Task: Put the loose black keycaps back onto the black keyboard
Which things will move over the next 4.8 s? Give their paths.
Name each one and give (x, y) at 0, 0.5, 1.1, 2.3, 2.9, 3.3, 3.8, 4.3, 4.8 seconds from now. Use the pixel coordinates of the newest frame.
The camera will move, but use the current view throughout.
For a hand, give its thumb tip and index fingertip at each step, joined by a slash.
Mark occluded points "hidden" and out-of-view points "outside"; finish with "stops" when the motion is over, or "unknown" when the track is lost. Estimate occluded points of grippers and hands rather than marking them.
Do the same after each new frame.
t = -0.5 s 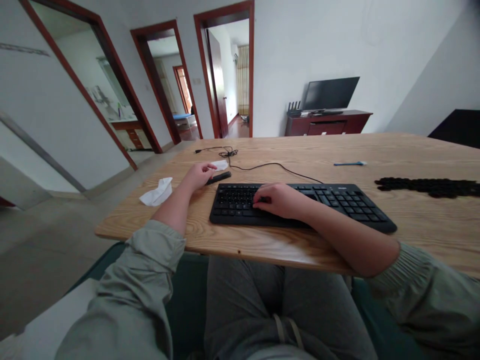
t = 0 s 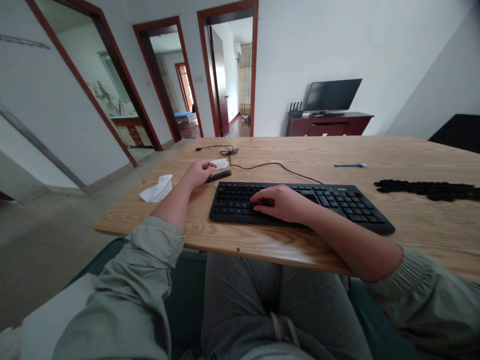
black keycap: hidden hidden hidden hidden hidden (418, 199) (272, 196) (261, 202) (261, 205)
right hand: (256, 209)/(250, 204) (257, 207)/(249, 207) (256, 206)/(250, 205) (257, 217)/(250, 212) (453, 204)/(436, 203) (422, 196)/(430, 196) (278, 197)/(271, 195) (269, 205)/(259, 203) (264, 207)/(259, 207)

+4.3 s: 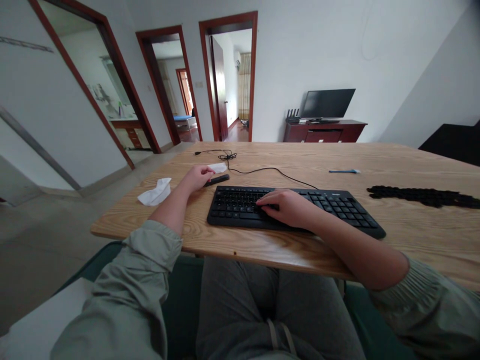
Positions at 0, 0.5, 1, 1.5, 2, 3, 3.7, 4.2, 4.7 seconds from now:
black keycap: hidden hidden hidden hidden hidden hidden hidden (426, 201) (384, 191)
right hand: (266, 209)/(256, 207) (261, 211)/(257, 211) (262, 213)/(254, 213) (258, 212)/(252, 212) (262, 213)/(254, 213) (404, 190)/(393, 183) (428, 195)/(425, 193) (433, 209)/(428, 206) unknown

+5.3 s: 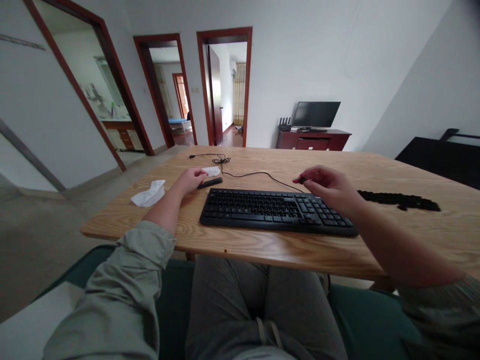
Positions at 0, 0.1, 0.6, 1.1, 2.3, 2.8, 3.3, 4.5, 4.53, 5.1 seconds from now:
black keycap: (301, 180) (286, 178) (274, 184) (254, 210) (255, 213) (254, 213) hidden hidden hidden hidden
black keycap: hidden hidden hidden hidden hidden hidden (406, 208) (262, 198) (262, 199) (264, 205)
right hand: (304, 184)/(302, 179) (287, 183)/(290, 178) (273, 192)/(276, 184) (254, 211)/(252, 212) (261, 216)/(252, 216) (261, 218)/(252, 217) (396, 200)/(399, 203) (265, 200)/(263, 195) (263, 202)/(263, 197) (265, 209)/(263, 207)

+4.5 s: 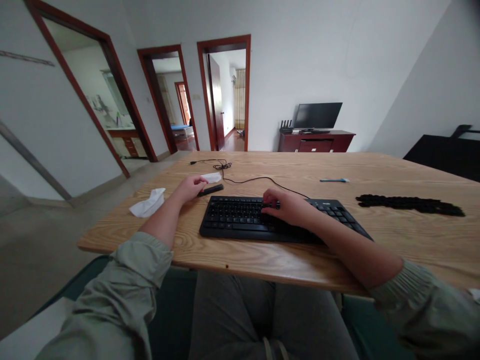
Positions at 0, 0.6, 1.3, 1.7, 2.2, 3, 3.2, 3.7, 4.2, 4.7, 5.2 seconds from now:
black keycap: (264, 206) (266, 213) (263, 220) (263, 219) (263, 220) hidden hidden hidden hidden hidden hidden
black keycap: hidden hidden hidden hidden hidden hidden hidden (426, 214) (307, 206) (271, 212) (271, 216)
right hand: (265, 208)/(265, 203) (268, 216)/(266, 214) (268, 223)/(262, 223) (270, 232)/(262, 225) (269, 231)/(261, 225) (375, 201)/(367, 195) (432, 212)/(428, 212) (427, 217)/(426, 216) (315, 212)/(305, 207) (276, 215)/(271, 212) (274, 218)/(268, 216)

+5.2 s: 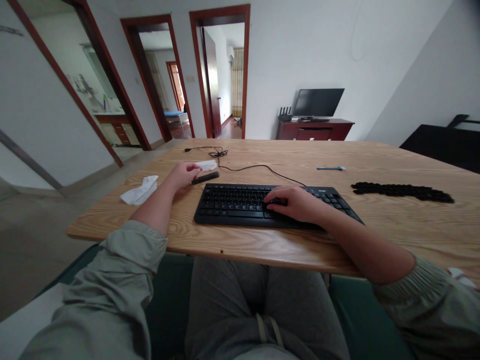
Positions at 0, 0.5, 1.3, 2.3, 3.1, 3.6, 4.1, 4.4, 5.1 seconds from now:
right hand: (270, 207)/(264, 204) (272, 206)/(267, 205) (271, 211)/(265, 209) (274, 219)/(262, 211) (269, 210)/(265, 210) (273, 218)/(263, 212) (279, 218)/(267, 206) (412, 190)/(402, 189) (393, 206)/(393, 203)

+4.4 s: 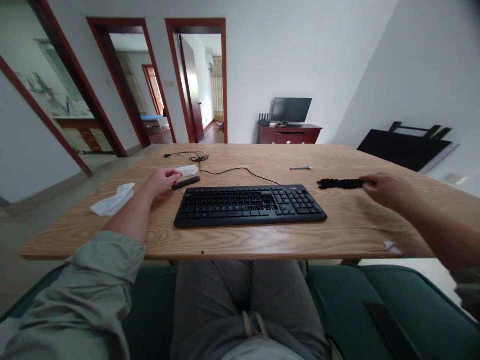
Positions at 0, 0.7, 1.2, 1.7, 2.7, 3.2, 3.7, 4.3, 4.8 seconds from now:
black keycap: hidden (350, 196) (251, 201) (250, 200) (254, 204) (251, 209) stops
right hand: (360, 184)/(353, 184) (348, 199)/(348, 196) (255, 202)/(251, 202) (253, 203)/(250, 199) (259, 206)/(253, 206) (255, 211)/(251, 212) (258, 211)/(252, 211) (258, 210)/(252, 210) (260, 215)/(249, 215)

